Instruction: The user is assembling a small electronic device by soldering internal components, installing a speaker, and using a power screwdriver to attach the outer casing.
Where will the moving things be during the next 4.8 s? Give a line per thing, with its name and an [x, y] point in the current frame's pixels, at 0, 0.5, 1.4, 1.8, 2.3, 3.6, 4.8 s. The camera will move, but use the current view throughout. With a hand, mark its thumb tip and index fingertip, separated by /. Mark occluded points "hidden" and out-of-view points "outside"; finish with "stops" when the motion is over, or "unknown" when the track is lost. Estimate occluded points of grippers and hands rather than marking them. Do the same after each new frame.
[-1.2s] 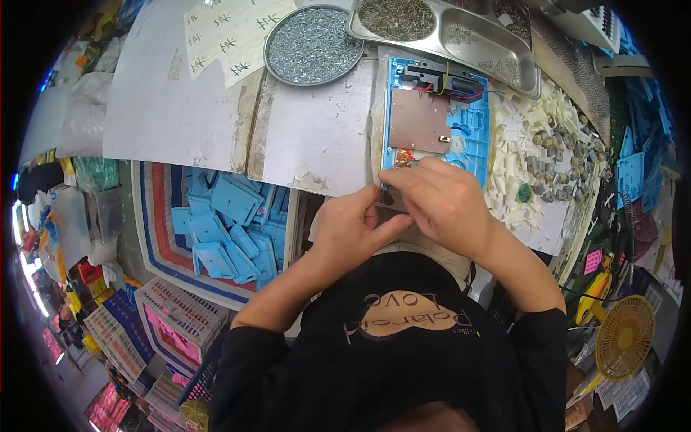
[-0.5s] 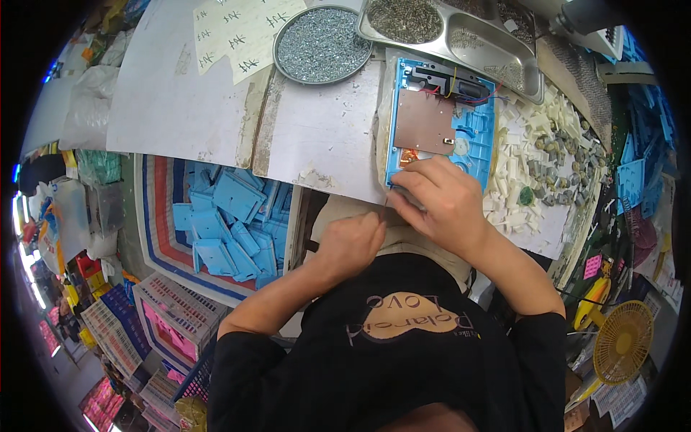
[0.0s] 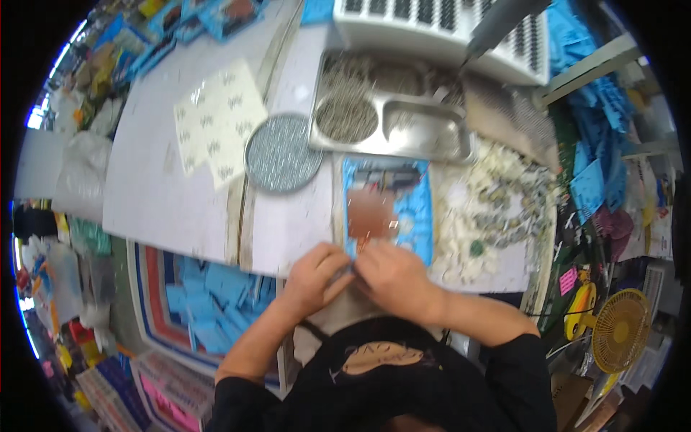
white plastic latch piece: hidden hidden hidden hidden hidden [493, 216] [462, 263]
left hand: [351, 278]/[347, 262] [350, 277]/[355, 270] [352, 273]/[352, 261] [351, 274]/[353, 263] [342, 279]/[349, 266] [428, 110]/[431, 108] [420, 239]/[424, 228]
right hand: [362, 280]/[364, 265] [496, 23]/[496, 14] [418, 242]/[413, 237] [417, 239]/[417, 231] [465, 199]/[462, 192] [493, 218]/[509, 223] [460, 273]/[465, 248]

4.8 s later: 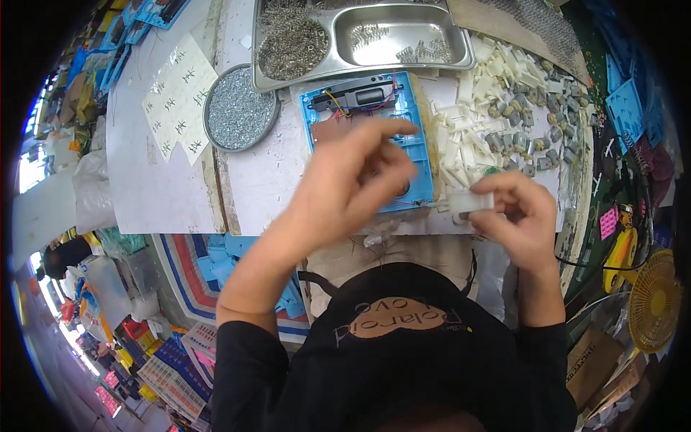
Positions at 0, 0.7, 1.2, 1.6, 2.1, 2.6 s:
white plastic latch piece: [471, 202] [496, 169] [414, 154] [409, 154] [394, 158] [396, 157]
left hand: [406, 175]/[408, 160] [385, 162]/[399, 151] [368, 142]/[365, 138] [371, 143]/[365, 140] [360, 144]/[355, 144] [361, 147]/[359, 142]
right hand: [469, 215]/[474, 182] [499, 182]/[490, 157] [437, 165]/[425, 143] [426, 162]/[417, 141] [419, 178]/[404, 160] [543, 102]/[550, 102]

